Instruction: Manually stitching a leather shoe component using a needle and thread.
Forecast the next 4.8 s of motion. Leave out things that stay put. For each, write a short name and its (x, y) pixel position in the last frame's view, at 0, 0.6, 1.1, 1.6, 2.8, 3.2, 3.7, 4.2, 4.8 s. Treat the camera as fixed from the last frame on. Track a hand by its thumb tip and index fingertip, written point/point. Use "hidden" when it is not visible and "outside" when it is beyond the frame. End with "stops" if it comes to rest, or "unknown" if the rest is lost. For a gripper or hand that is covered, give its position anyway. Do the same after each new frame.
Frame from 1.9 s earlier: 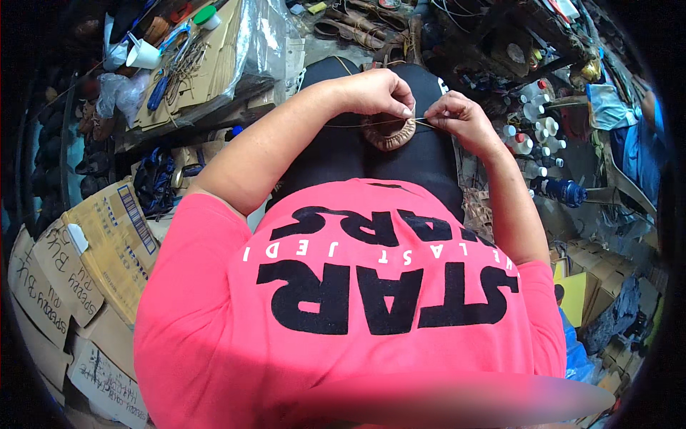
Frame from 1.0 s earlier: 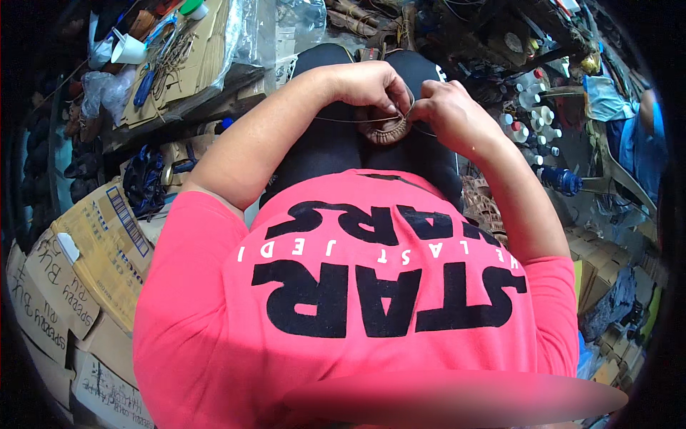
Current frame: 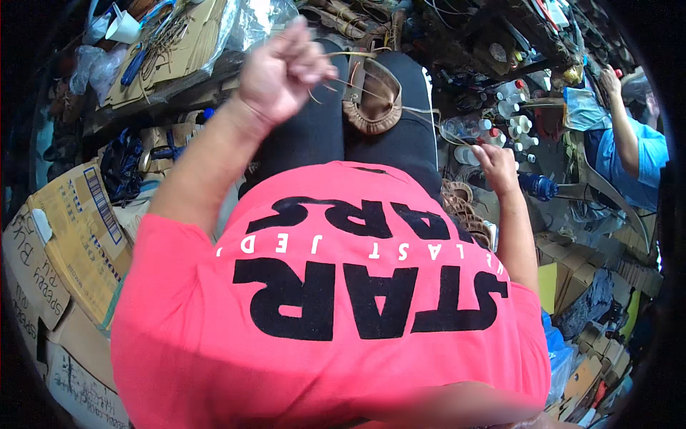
brown leather shoe upper: (373, 92) (373, 92) (366, 95) (360, 91) (359, 60) (388, 64) (389, 69) (383, 82) (382, 80)
tan thread with needles: (403, 108) (356, 100) (356, 100) (356, 100) (356, 100) (356, 100) (356, 100) (379, 98) (387, 105)
left hand: (292, 19)/(282, 57) (337, 39)/(324, 35) (362, 66)/(347, 50) (357, 50)/(338, 36) (305, 35)/(294, 26) (342, 37)/(326, 18) (353, 72)/(343, 55) (364, 82)/(367, 67) (380, 124)/(371, 102)
right hand: (479, 148)/(482, 153) (446, 96)/(444, 66) (391, 108)/(394, 87) (383, 103)/(394, 91) (382, 110)/(395, 107) (409, 105)/(419, 112) (415, 101)/(419, 109) (401, 102)/(402, 97) (400, 102)/(412, 101)

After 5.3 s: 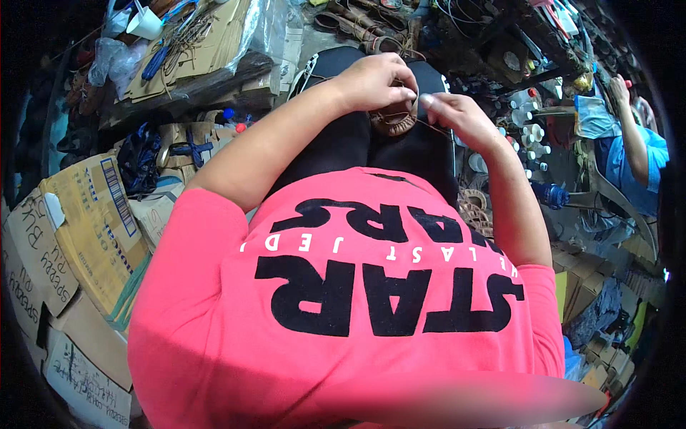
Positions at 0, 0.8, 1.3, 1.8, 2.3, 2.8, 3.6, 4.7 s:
brown leather shoe upper: (394, 109) (397, 108) (399, 106) (400, 107) (400, 108) (397, 93) stops
tan thread with needles: (419, 120) (428, 114) (421, 112) (415, 105) (409, 99) (407, 97) (420, 104) (423, 107)
left hand: (410, 98)/(409, 88) (410, 104)/(413, 104) (410, 104)/(422, 108) (413, 110)/(424, 110) (412, 106)/(420, 96) (346, 83)/(356, 76) (392, 106)/(402, 104) (392, 110)/(396, 102)
right hand: (425, 105)/(436, 119) (445, 129)/(436, 117) (445, 129)/(438, 118) (447, 123)/(434, 114) (430, 119)/(428, 111) (435, 136)/(424, 118) (444, 120)/(426, 111) (432, 123)/(423, 107)

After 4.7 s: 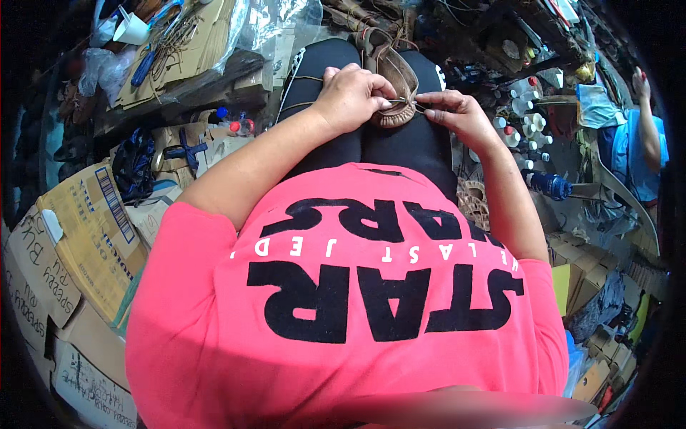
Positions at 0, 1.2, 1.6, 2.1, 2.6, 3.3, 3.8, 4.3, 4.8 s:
brown leather shoe upper: (393, 83) (402, 83) (395, 82) (388, 85) (388, 85) (390, 101) (390, 100) (389, 98) (382, 104)
tan thread with needles: (412, 103) (427, 106) (410, 106) (404, 125) (412, 111) (420, 101) (415, 105) (407, 105) (396, 108)
left hand: (385, 104)/(389, 95) (397, 107)/(396, 106) (388, 105)/(386, 103) (370, 40)/(376, 38) (109, 81)/(105, 80) (405, 101)/(404, 93) (406, 99)/(407, 96) (398, 104)/(410, 100) (394, 105)/(404, 102)
right hand: (427, 116)/(418, 99) (465, 92)/(466, 87) (429, 113)/(426, 108) (513, 62)/(497, 61) (541, 168)/(540, 161) (437, 99)/(432, 90) (430, 109)/(428, 102) (424, 117)/(419, 107) (427, 113)/(415, 113)

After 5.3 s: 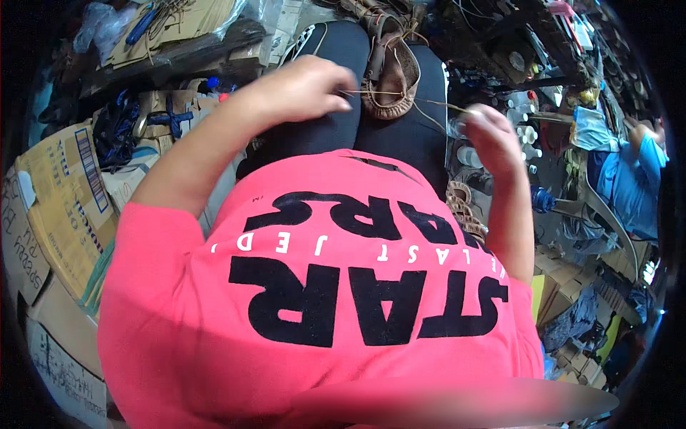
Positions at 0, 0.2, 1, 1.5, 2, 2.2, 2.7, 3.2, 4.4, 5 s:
brown leather shoe upper: (389, 75) (389, 75) (389, 75) (388, 52) (379, 52) (386, 52) (407, 65) (397, 72) (407, 65) (402, 68)
tan thread with needles: (412, 100) (408, 96) (416, 99) (383, 79) (383, 79) (383, 79) (383, 79) (395, 87) (411, 93) (429, 107)
left hand: (345, 107)/(345, 93) (298, 58)/(280, 65) outside/(292, 3) (357, 16)/(342, 12) (341, 6)/(328, 5) (351, 7)/(338, 6) (408, 32)/(393, 4) (401, 52)/(378, 38) (393, 119)/(393, 99) (405, 91)/(406, 88)
right hand: (472, 116)/(460, 110) (573, 161)/(566, 141) (520, 132)/(532, 121) (413, 88)/(425, 77) (389, 100)/(404, 97) (397, 100)/(410, 104) (408, 100)/(417, 102) (403, 97)/(409, 95) (418, 97)/(435, 100) (468, 121)/(467, 118)

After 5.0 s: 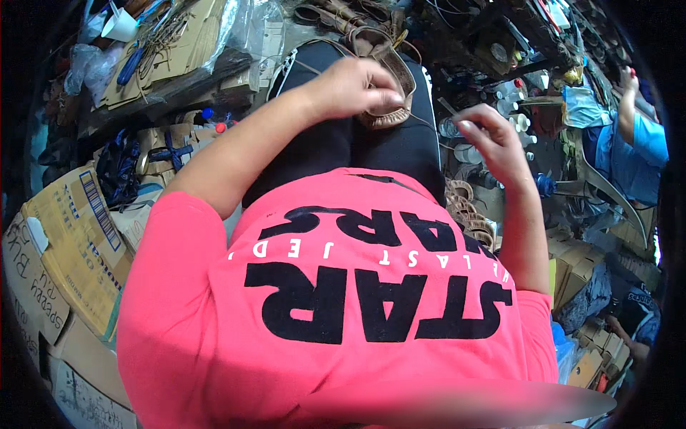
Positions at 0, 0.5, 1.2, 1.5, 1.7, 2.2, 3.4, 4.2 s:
brown leather shoe upper: (390, 84) (387, 98) (386, 98) (388, 99) (387, 100) (389, 83) stops
tan thread with needles: (420, 119) (414, 111) (410, 106) (409, 103) (406, 106) (398, 104) (408, 108) (406, 107)
left hand: (395, 104)/(396, 100) (404, 97)/(408, 94) (403, 101)/(414, 101) (401, 107)/(413, 103) (399, 89)/(419, 84) (362, 101)/(373, 96) (386, 100)/(394, 98) (389, 106)/(391, 99)
right hand: (459, 125)/(458, 121) (441, 119)/(429, 108) (432, 118)/(422, 107) (429, 116)/(421, 106) (419, 114)/(417, 104) (430, 134)/(412, 115) (431, 119)/(410, 107) (408, 114)/(408, 112)

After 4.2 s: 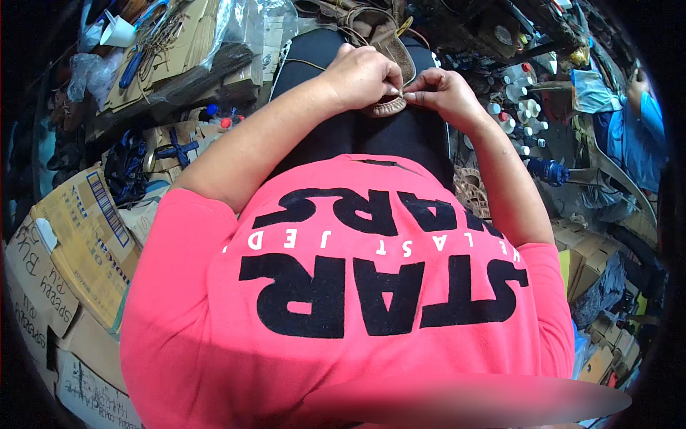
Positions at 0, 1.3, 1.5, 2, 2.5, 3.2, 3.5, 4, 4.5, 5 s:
brown leather shoe upper: (390, 66) (383, 68) (383, 68) (383, 68) (383, 68) (383, 83) (381, 84) (378, 89) (382, 82) (374, 72)
left hand: (390, 92)/(391, 85) (311, 78)/(315, 77) (269, 44)/(270, 46) (239, 78)/(240, 70) (347, 60)/(362, 41) (398, 90)/(397, 87) (394, 90)/(401, 87) (383, 93)/(400, 93) (389, 77)/(391, 52) (282, 16)/(280, 49)
right hand: (410, 100)/(410, 97) (458, 101)/(452, 98) (493, 78)/(486, 79) (487, 130)/(483, 120) (476, 114)/(472, 106) (425, 97)/(421, 91) (418, 101)/(413, 93) (425, 101)/(410, 98) (405, 96)/(402, 88) (505, 123)/(496, 119)

